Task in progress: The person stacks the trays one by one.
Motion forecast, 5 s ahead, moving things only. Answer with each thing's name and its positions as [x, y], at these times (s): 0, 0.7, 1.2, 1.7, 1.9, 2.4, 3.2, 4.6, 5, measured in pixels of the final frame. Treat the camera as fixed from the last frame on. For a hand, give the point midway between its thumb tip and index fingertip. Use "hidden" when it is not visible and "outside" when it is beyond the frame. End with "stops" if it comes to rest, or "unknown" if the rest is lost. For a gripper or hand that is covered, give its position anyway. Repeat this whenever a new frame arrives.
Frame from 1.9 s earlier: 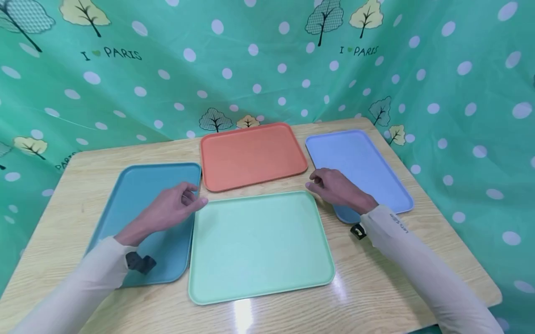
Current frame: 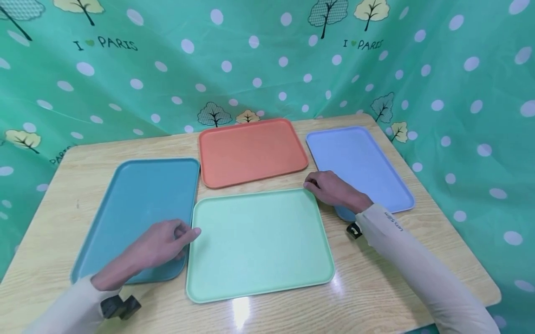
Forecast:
mint green tray: [258, 243] [258, 243] [258, 243] [261, 244] [265, 245] [267, 244] [269, 241] [270, 247] [273, 250]
left hand: [191, 236] [187, 256] [183, 275] [187, 286] [189, 286] [190, 283] [189, 260] [198, 229] [203, 223]
right hand: [301, 185] [300, 186] [299, 188] [298, 189] [301, 190] [303, 190] [303, 200] [301, 211] [303, 212]

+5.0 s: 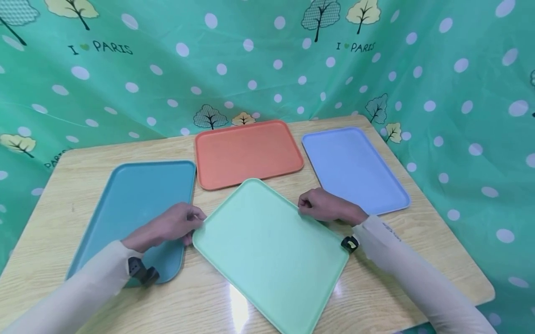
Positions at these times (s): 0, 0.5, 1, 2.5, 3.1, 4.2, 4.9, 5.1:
mint green tray: [269, 250] [267, 251] [260, 251] [252, 248] stops
left hand: [199, 225] [198, 215] [202, 199] [202, 189] [201, 188] [192, 168] [190, 159] [190, 156]
right hand: [298, 213] [298, 217] [298, 226] [293, 230] [292, 224] [287, 189] [289, 177] [290, 175]

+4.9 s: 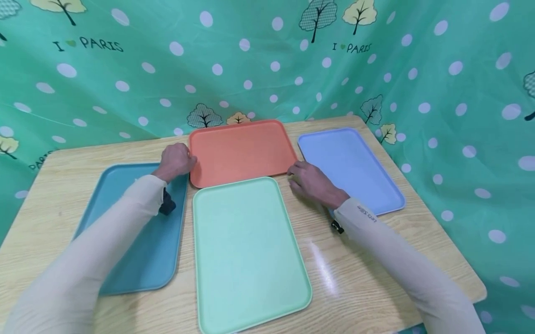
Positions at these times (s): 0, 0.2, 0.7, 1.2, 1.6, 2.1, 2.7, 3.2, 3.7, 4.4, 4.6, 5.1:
coral red tray: [242, 153] [242, 153] [242, 153] [242, 153] [241, 152] [243, 149] [242, 151] [237, 155] [238, 164] [239, 177] [239, 181] [240, 191]
left hand: [184, 160] [184, 157] [183, 153] [183, 152] [182, 152] [181, 148] [183, 149] [180, 149] [181, 151] [183, 158] [184, 159] [187, 163]
right hand: [286, 178] [287, 176] [287, 175] [289, 170] [288, 169] [290, 166] [290, 167] [284, 178] [286, 198] [280, 221] [278, 227] [273, 245]

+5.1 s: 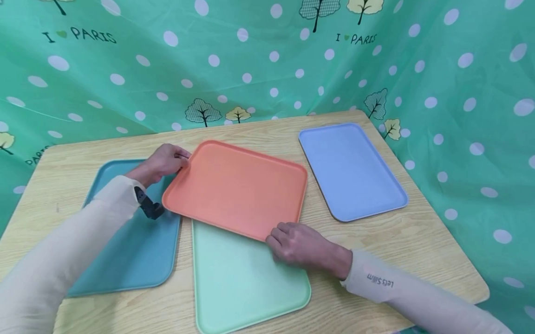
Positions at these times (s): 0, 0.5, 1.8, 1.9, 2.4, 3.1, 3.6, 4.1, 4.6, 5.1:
coral red tray: [238, 189] [238, 197] [238, 206] [238, 205] [237, 207] [237, 207] [237, 207] [237, 207] [238, 207] [238, 213]
left hand: [185, 160] [188, 163] [192, 165] [192, 165] [189, 167] [177, 179] [171, 186] [168, 192] [164, 198] [164, 190]
right hand: [271, 245] [266, 259] [256, 275] [256, 275] [257, 272] [288, 211] [298, 197] [303, 192] [300, 191] [303, 200]

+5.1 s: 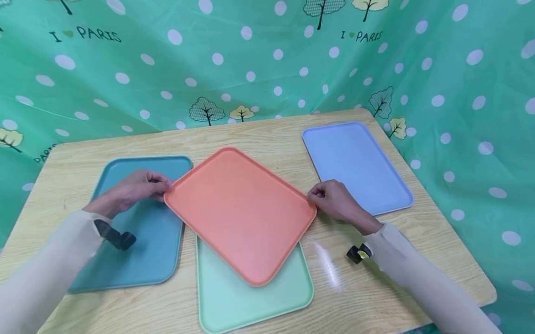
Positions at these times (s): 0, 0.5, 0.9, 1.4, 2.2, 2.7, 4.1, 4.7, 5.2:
coral red tray: [241, 212] [243, 221] [243, 226] [244, 234] [248, 242] [250, 244] [250, 247] stops
left hand: [168, 188] [175, 179] [182, 176] [190, 176] [201, 177] [204, 178] [204, 182] [210, 180] [238, 174]
right hand: [307, 199] [310, 221] [310, 237] [308, 257] [308, 278] [309, 284] [312, 284] [318, 267] [347, 219]

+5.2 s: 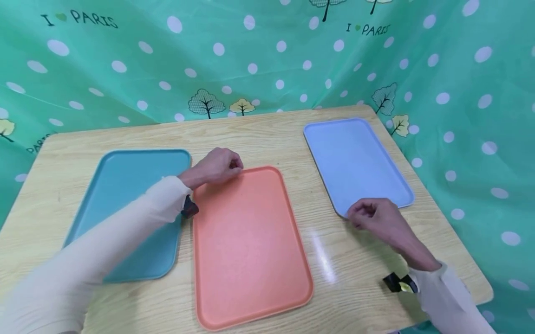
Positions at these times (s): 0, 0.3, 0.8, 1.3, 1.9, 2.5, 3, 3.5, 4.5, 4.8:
lavender blue tray: [357, 166] [357, 166] [357, 166] [357, 166] [357, 166] [350, 167] [347, 165] [335, 165] [285, 176] [272, 183]
left hand: [238, 170] [259, 166] [287, 167] [302, 166] [308, 165] [306, 167] [301, 163] [286, 163] [230, 178] [217, 185]
right hand: [349, 218] [363, 198] [384, 177] [400, 170] [400, 173] [391, 178] [387, 177] [378, 173] [334, 182] [323, 189]

